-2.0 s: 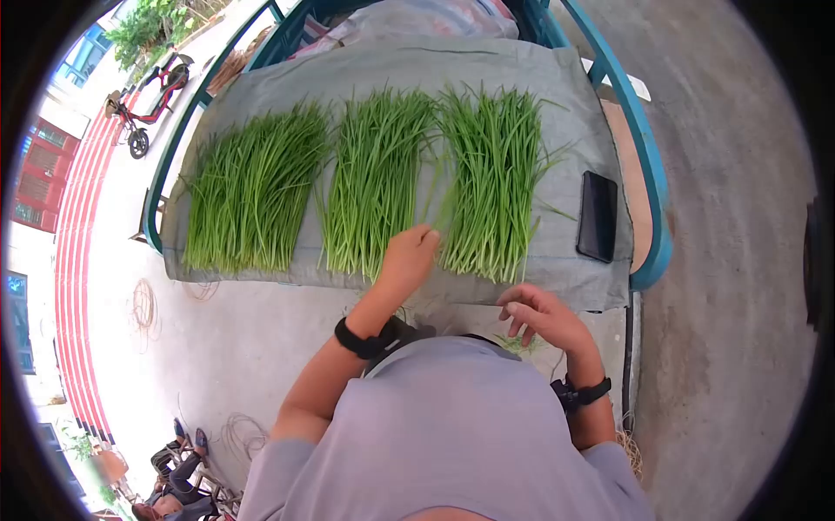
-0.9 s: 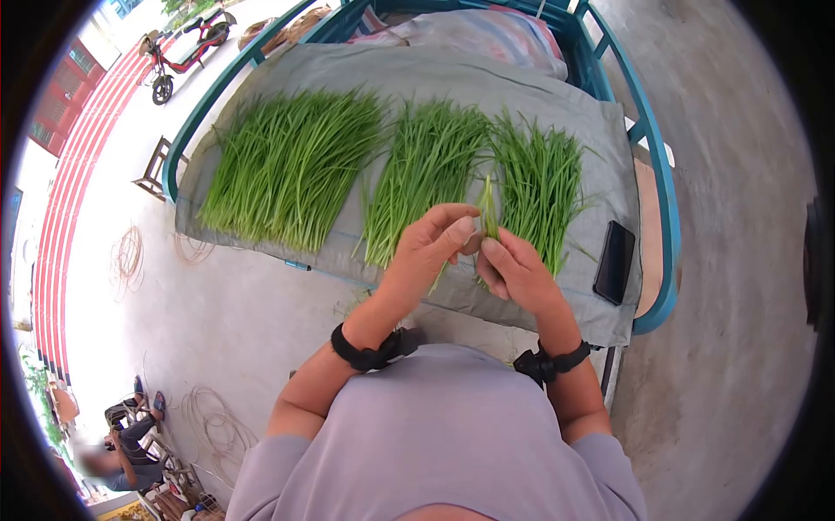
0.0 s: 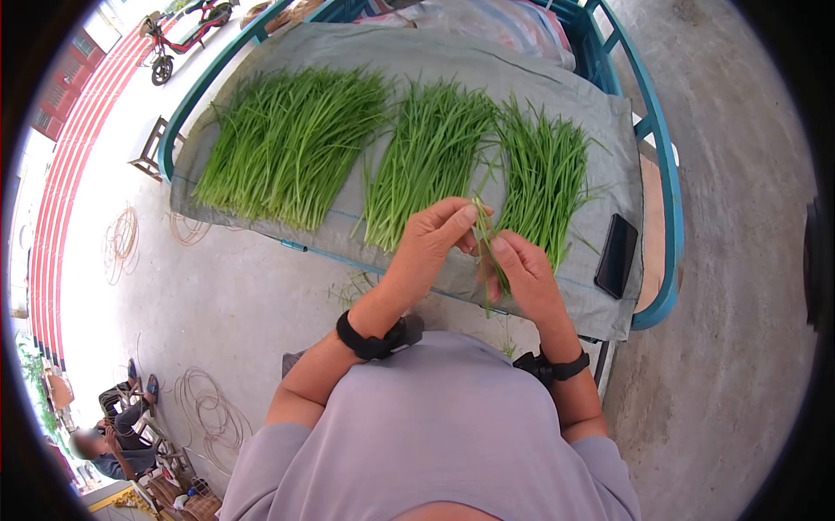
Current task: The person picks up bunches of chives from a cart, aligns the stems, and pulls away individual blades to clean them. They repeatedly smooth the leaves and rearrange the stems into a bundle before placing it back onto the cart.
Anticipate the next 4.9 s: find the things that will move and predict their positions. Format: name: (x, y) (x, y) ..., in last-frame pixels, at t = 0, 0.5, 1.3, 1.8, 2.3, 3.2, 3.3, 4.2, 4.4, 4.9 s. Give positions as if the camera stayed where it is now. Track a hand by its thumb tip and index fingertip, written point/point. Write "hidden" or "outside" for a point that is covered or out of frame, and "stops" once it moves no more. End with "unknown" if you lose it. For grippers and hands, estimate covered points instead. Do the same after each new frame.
small bunch of green chives: (484, 237) (441, 210) (299, 284) (380, 297) (431, 304) hidden hidden (300, 235) (364, 256) (465, 283)
left hand: (472, 209)/(488, 215) (379, 163)/(395, 166) (255, 202)/(274, 195) (484, 267)/(471, 257) (470, 250)/(462, 248) (486, 274)/(496, 246) (495, 279)/(510, 257) (186, 215)/(214, 200) (339, 209)/(368, 194) (480, 292)/(494, 276)
right hand: (499, 240)/(486, 262) (504, 264)/(502, 284) (526, 264)/(534, 255) (508, 278)/(513, 264) (502, 277)/(506, 263) (509, 285)/(515, 285) (511, 288)/(516, 287) (498, 280)/(508, 265) (490, 277)/(500, 269) (502, 296)/(508, 291)

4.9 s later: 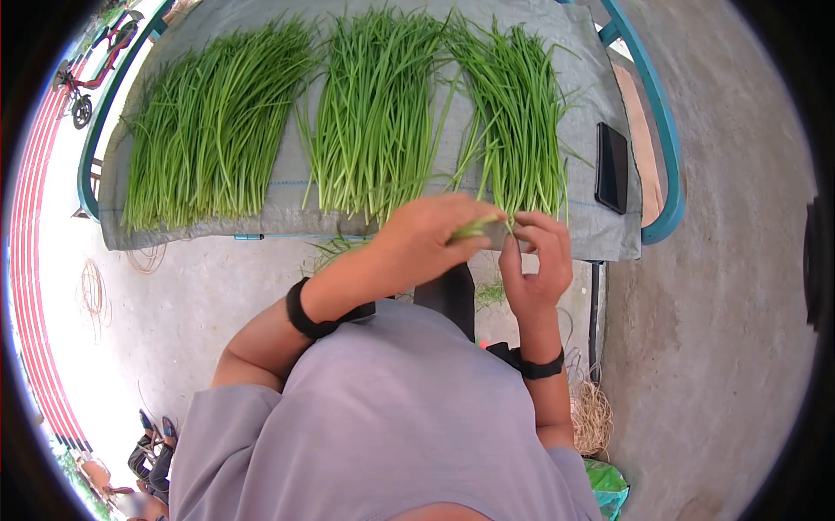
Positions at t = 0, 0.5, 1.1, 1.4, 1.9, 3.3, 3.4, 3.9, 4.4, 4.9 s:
small bunch of green chives: (463, 233) (415, 264) (156, 283) (254, 277) (376, 224) (263, 66) (118, 51) hidden hidden hidden
left hand: (486, 240)/(499, 216) (457, 249)/(462, 255) (43, 277)/(50, 248) (248, 180)/(270, 168) (432, 150)/(455, 150) (191, 158)/(193, 131) (117, 137)/(130, 126) (175, 148)/(162, 142) (407, 259)/(418, 239) (500, 212)/(480, 207)
right hand: (509, 238)/(519, 231) (462, 269)/(461, 256) (498, 198)/(494, 180) (474, 172)/(467, 158) (439, 178)/(449, 164) (492, 160)/(500, 154) (510, 152)/(512, 147) (503, 193)/(502, 189) (510, 199)/(532, 170) (533, 201)/(546, 171)

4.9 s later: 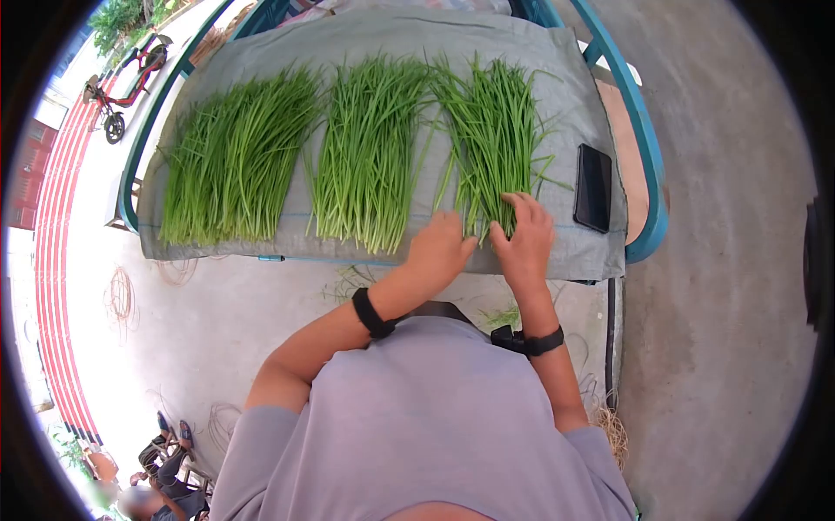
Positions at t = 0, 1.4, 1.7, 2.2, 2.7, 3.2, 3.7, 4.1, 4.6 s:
thin bunch of green chives: hidden hidden hidden (465, 181) (458, 191) (437, 226) (221, 322) (267, 292) (306, 268)
left hand: (469, 237)/(453, 232) (457, 208)/(470, 221) (466, 211)/(475, 219) (456, 214)/(448, 215) (415, 224)/(410, 225) (433, 223)/(454, 194) (103, 287)/(110, 300) (250, 237)/(273, 253) (312, 228)/(330, 249)
right hand: (500, 225)/(510, 197) (486, 211)/(479, 199) (487, 209)/(480, 196) (486, 213)/(488, 182) (472, 210)/(475, 173) (432, 244)/(435, 230) (501, 264)/(505, 266) (459, 244)/(473, 233) (470, 230)/(478, 230)

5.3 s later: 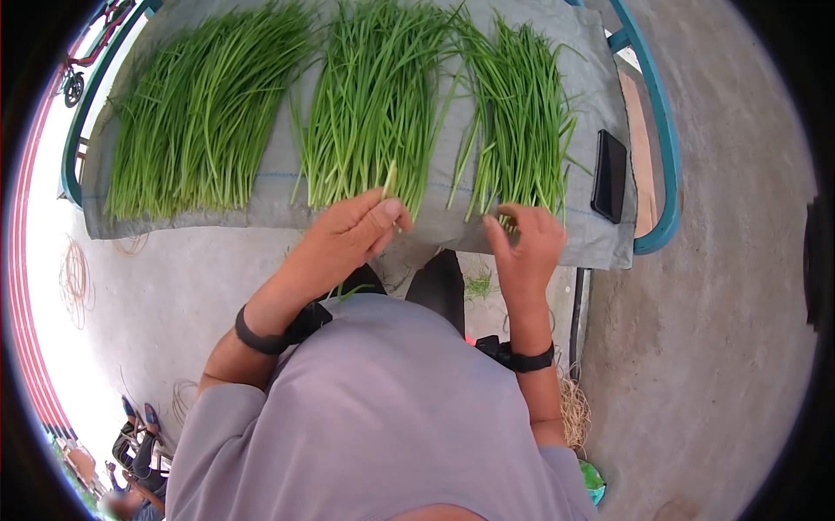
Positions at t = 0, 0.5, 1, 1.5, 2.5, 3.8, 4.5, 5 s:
thin bunch of green chives: (365, 241) (401, 230) (385, 241) (345, 229) (413, 287) (485, 264) (42, 200) (169, 81)
left hand: (396, 203)/(405, 231) (437, 205)/(443, 229) (421, 212)/(427, 235) (339, 174)/(365, 204) (395, 298)/(397, 317) (483, 261)/(471, 269) unknown
right hand: (490, 225)/(503, 216) (525, 230)/(535, 220) (551, 223)/(542, 220) (554, 240)/(548, 230) (444, 289)/(448, 272) (483, 306)/(478, 298) (567, 231)/(570, 226) (574, 245)/(576, 233)

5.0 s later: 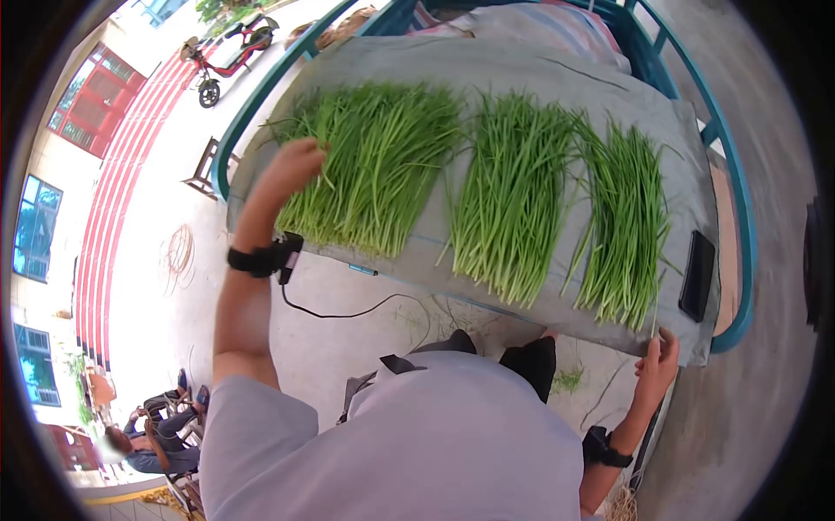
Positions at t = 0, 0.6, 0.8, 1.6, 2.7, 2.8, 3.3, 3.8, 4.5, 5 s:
small bunch of long chives: hidden hidden hidden hidden (372, 307) (392, 315) (567, 299) (565, 277) (384, 258) (487, 265)
left hand: (321, 156)/(326, 145) (370, 193)/(359, 168) (359, 205)/(357, 181) (519, 327)/(529, 314) (270, 245)/(326, 254) (333, 236)/(391, 237) (568, 310)/(588, 297) (569, 292)/(580, 303) (258, 184)/(259, 186) (424, 155)/(435, 156)
right hand: (657, 339)/(661, 329) (659, 338)/(663, 329) (657, 341)/(662, 332) (568, 297)/(566, 287) (578, 312)/(575, 302) (577, 316)/(576, 306) (580, 313)/(585, 303) (543, 315)/(561, 269) (617, 354)/(609, 359) (531, 294)/(503, 257)

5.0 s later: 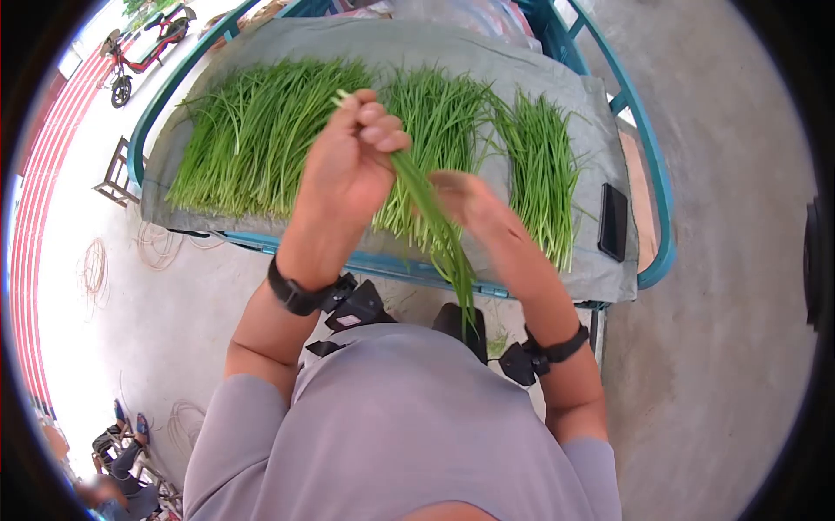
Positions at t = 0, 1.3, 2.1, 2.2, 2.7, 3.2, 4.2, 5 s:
small bunch of long chives: (420, 195) (557, 262) (531, 298) (522, 300) (503, 311) (509, 287) (572, 217) (430, 231)
left hand: (359, 96)/(370, 96) (550, 275)/(581, 291) (496, 197)/(514, 223) (489, 202)/(508, 227) (487, 228)/(505, 247) (548, 235)/(549, 228) (586, 212)/(591, 210) (242, 188)/(254, 181)
right hand: (471, 203)/(435, 185) (633, 189)/(626, 188) (563, 269)/(555, 262) (578, 256)/(582, 238) (572, 223)/(574, 212) (611, 215)/(610, 202) (607, 219)/(611, 183) (585, 254)/(577, 270)

